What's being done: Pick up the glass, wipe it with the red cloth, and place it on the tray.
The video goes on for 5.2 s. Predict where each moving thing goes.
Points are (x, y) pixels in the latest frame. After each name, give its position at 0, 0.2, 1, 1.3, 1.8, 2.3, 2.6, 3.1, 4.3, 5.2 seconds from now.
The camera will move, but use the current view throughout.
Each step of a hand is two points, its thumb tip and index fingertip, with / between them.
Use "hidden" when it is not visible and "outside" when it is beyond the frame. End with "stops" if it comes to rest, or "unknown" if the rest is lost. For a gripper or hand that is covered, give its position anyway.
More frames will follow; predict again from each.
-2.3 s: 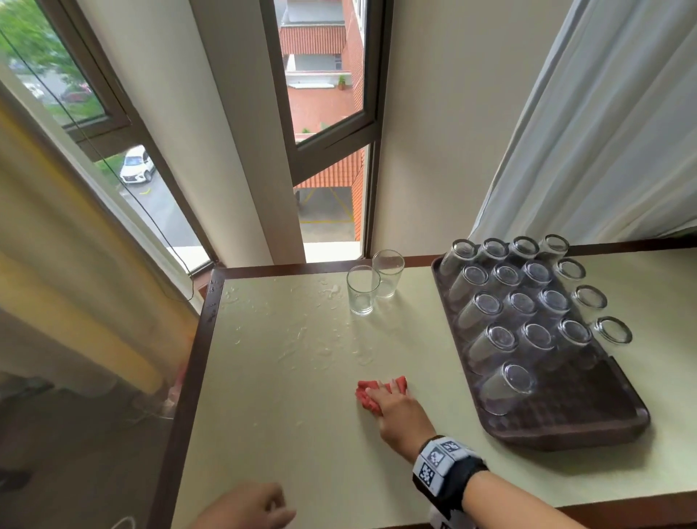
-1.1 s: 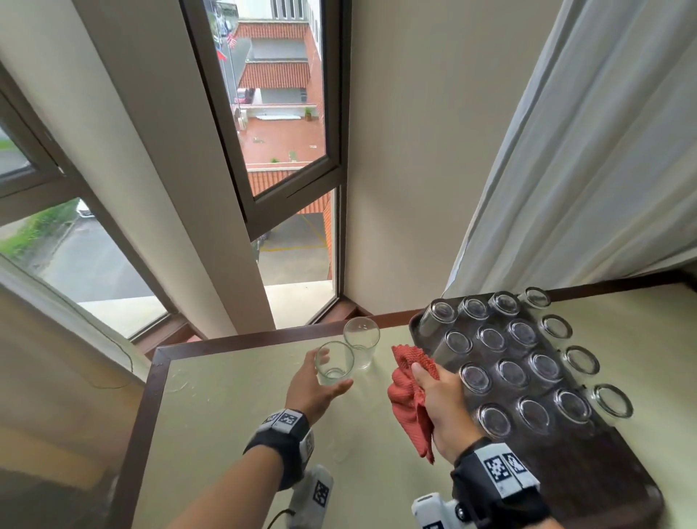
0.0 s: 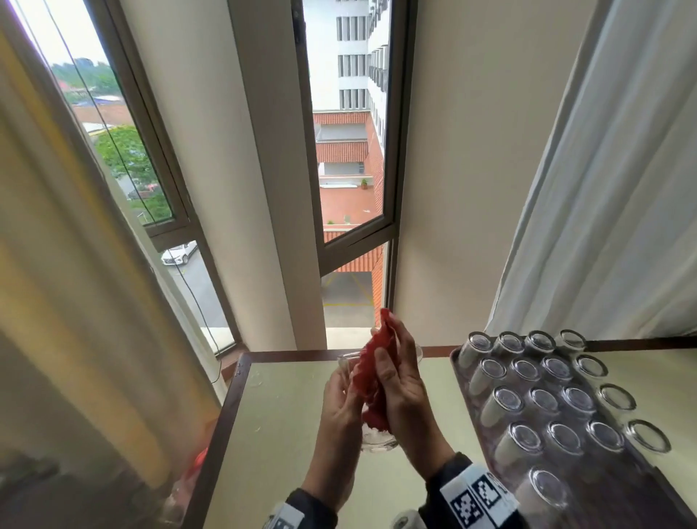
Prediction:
red cloth: (374, 369) (349, 388) (342, 407) (360, 404) (357, 412) (368, 413) (365, 430) (363, 417) (377, 432) (404, 433)
clear drinking glass: (367, 398) (342, 393) (328, 404) (344, 414) (339, 415) (351, 420) (346, 420) (346, 410) (353, 417) (363, 427)
left hand: (364, 361)/(374, 357) (328, 362)/(333, 348) (315, 376)/(322, 348) (349, 375)/(336, 350) (348, 373)/(333, 351) (348, 374)/(341, 346) (338, 379)/(336, 344) (332, 373)/(334, 343) (379, 387)/(341, 348) (387, 412)/(366, 392)
right hand: (376, 356)/(382, 315) (354, 376)/(358, 326) (339, 397)/(349, 340) (352, 371)/(362, 321) (351, 383)/(364, 325) (370, 386)/(378, 330) (362, 399)/(375, 340) (365, 391)/(375, 332) (375, 384)/(373, 341) (415, 381)/(393, 386)

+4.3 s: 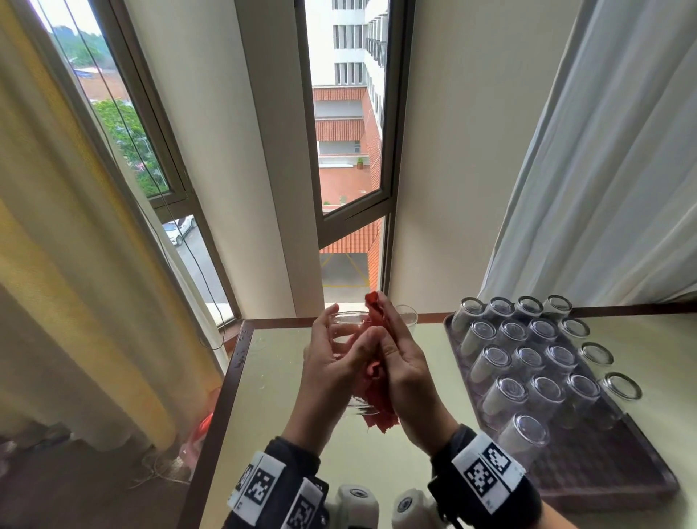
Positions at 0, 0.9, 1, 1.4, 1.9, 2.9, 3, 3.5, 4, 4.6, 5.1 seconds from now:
red cloth: (377, 371) (401, 371) (396, 365) (390, 361) (386, 378) (386, 369) (381, 364) (385, 363) (387, 363) (406, 411) (406, 488)
clear drinking glass: (355, 358) (365, 362) (360, 360) (354, 359) (360, 338) (356, 376) (354, 385) (358, 388) (358, 383) (327, 399) (358, 415)
left hand: (379, 329)/(343, 300) (387, 348)/(367, 335) (380, 336)/(360, 333) (376, 330)/(355, 331) (393, 366)/(349, 311) (399, 407)/(372, 347) (396, 408)/(369, 348) (406, 410)/(371, 350) (399, 401)/(364, 350) (360, 399)/(319, 370) (387, 426)/(355, 384)
right hand: (376, 329)/(373, 293) (412, 326)/(392, 330) (403, 322)/(387, 328) (394, 321)/(383, 323) (407, 325)/(387, 323) (376, 355)/(362, 313) (375, 359)/(359, 316) (373, 355)/(367, 315) (372, 358)/(364, 325) (401, 414)/(391, 401) (378, 441)/(385, 429)

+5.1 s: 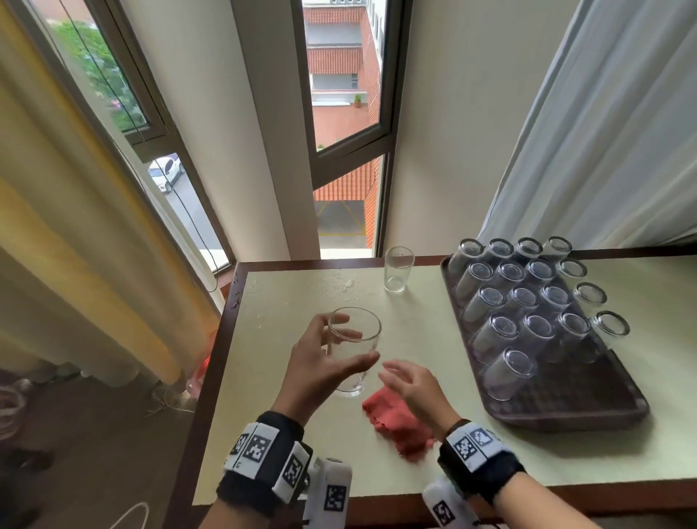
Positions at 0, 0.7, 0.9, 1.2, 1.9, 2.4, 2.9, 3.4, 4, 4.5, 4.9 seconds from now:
red cloth: (396, 422) (396, 422) (396, 422) (396, 422) (396, 422) (396, 422) hidden hidden (457, 298) (448, 291) (432, 285)
clear drinking glass: (353, 349) hidden hidden hidden hidden hidden (548, 370) stops
clear drinking glass: (397, 269) (397, 269) (397, 269) (397, 269) (397, 269) (397, 269) (397, 269) (397, 269) (397, 269) (398, 272) (415, 288)

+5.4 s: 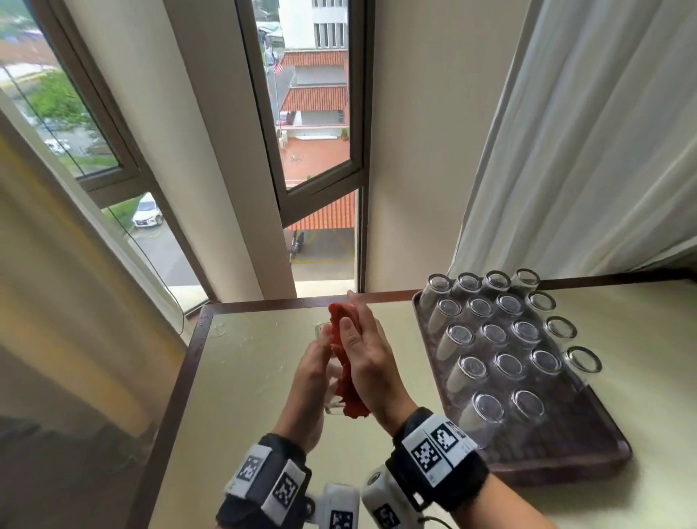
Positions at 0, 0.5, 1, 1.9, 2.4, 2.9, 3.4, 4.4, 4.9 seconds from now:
red cloth: (345, 360) (324, 375) (315, 382) (316, 398) (321, 390) (317, 388) (316, 383) (326, 377) (333, 378)
clear drinking glass: (334, 368) (315, 365) (304, 369) (299, 390) (301, 385) (297, 383) (300, 377) (308, 370) (312, 372)
left hand: (333, 322)/(352, 324) (296, 322)/(320, 320) (282, 324)/(301, 318) (285, 346)/(292, 324) (288, 343)/(297, 324) (288, 336)/(290, 319) (291, 332)/(298, 321) (305, 335)/(304, 308) (303, 336)/(306, 318)
right hand: (344, 318)/(345, 290) (321, 346)/(328, 296) (307, 342)/(321, 298) (310, 351)/(312, 314) (320, 344)/(320, 311) (313, 335)/(317, 304) (311, 336)/(319, 299) (326, 327)/(324, 298) (338, 331)/(333, 309)

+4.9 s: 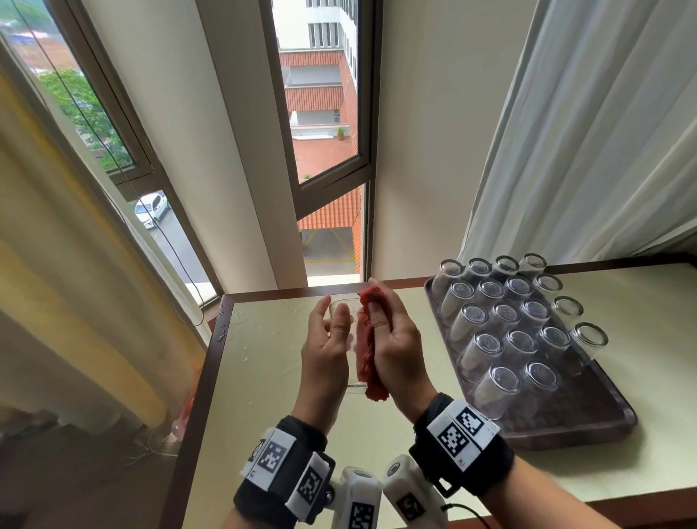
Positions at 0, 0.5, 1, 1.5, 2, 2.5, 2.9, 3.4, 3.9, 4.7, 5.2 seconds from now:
red cloth: (369, 344) (374, 364) (390, 356) (396, 348) (391, 355) (396, 362) (417, 323) (388, 332) (390, 341) (382, 350) (389, 354)
clear drinking glass: (348, 340) (349, 347) (355, 349) (355, 344) (361, 328) (369, 321) (369, 346) (360, 359) (361, 363) (341, 359) (330, 359)
left hand: (343, 305)/(338, 294) (357, 310)/(332, 292) (359, 315)/(355, 318) (367, 312)/(352, 312) (393, 344)/(343, 290) (409, 345)/(364, 292) (404, 362)/(377, 313) (392, 365)/(373, 321) (393, 364)/(369, 318) (374, 363)/(348, 320) (353, 355)/(334, 329)
right hand: (372, 302)/(368, 281) (378, 313)/(361, 311) (384, 319)/(381, 307) (393, 302)/(383, 302) (403, 301)/(394, 303) (399, 317)/(388, 319) (422, 291)/(411, 271) (365, 315)/(354, 291) (364, 315)/(378, 339) (359, 325)/(357, 332) (377, 326)/(371, 326)

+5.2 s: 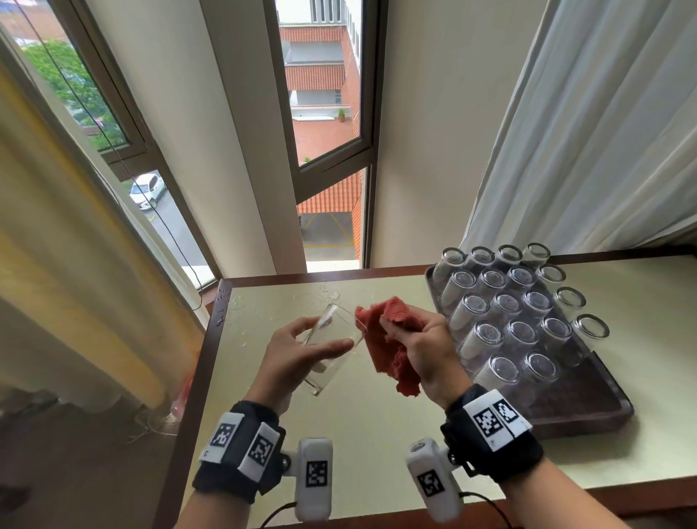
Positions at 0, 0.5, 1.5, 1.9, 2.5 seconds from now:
red cloth: (390, 344) (410, 416) (401, 438) stops
clear drinking glass: (330, 348) (286, 356) (404, 369) (466, 355) hidden
left hand: (353, 345)/(334, 317) (301, 345)/(294, 328) (411, 385)/(388, 348) (451, 387)/(427, 344) unknown
right hand: (378, 315)/(372, 316) (386, 435)/(385, 395) (422, 375)/(395, 367) (474, 361)/(475, 342) unknown

